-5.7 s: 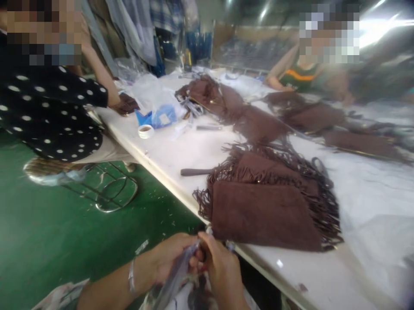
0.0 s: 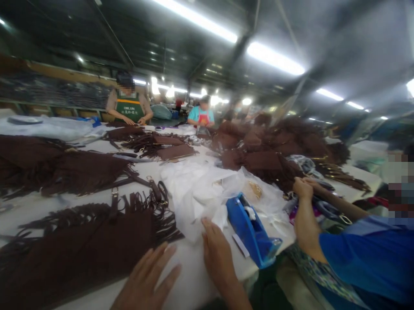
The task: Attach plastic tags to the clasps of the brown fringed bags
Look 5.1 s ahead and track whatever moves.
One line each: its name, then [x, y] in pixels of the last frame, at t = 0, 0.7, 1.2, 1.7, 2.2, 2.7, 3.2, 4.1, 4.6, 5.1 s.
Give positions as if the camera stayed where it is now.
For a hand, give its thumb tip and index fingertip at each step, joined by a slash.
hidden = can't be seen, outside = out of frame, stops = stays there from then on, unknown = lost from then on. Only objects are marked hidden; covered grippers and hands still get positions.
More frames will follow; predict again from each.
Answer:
brown fringed bag: [78, 257] [78, 257] [78, 257] [78, 257] [78, 257] [78, 257] [78, 257] [60, 287] [41, 298] [54, 291]
small clear plastic sleeve: hidden hidden [224, 214] [207, 242] [174, 295] outside outside hidden hidden hidden
right hand: [210, 236]/[204, 222] [228, 235]/[239, 220] [236, 232]/[233, 228] unknown

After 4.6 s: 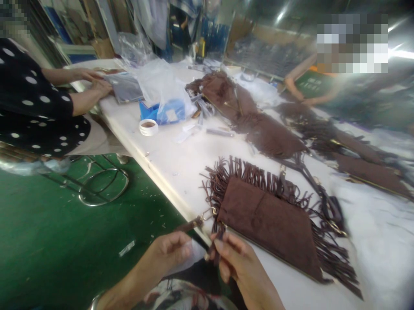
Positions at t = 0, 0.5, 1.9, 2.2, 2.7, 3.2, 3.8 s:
brown fringed bag: [268, 222] [270, 223] [269, 224] [270, 224] [264, 229] [262, 234] [262, 233]
small clear plastic sleeve: [194, 254] [204, 252] [199, 264] [201, 257] [195, 274] [195, 268] [198, 275]
left hand: [194, 250]/[194, 256] [204, 245]/[203, 253] [196, 262]/[190, 269] [202, 256]/[198, 265] [204, 263]/[197, 272] [203, 258]/[200, 264] [208, 248]/[208, 254]
right hand: [218, 238]/[212, 242] [215, 239]/[217, 253] [213, 235]/[214, 251] [213, 238]/[216, 254] [214, 252]/[213, 260] [221, 256]/[215, 242] [221, 258]/[214, 242]

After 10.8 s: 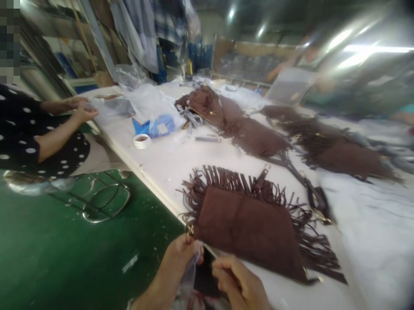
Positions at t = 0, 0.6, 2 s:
brown fringed bag: [249, 229] [242, 225] [240, 225]
right hand: [214, 263]/[209, 270] [203, 246]/[199, 251] [208, 249]/[208, 248]

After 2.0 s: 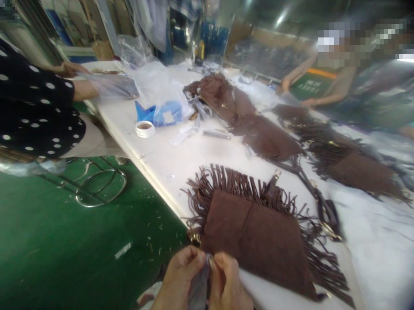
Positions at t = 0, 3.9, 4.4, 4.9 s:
small clear plastic sleeve: [201, 284] [208, 307] [206, 306] [215, 295]
left hand: [206, 253]/[202, 262] [213, 287]/[217, 277] [214, 279]/[215, 288] [197, 266]/[199, 256]

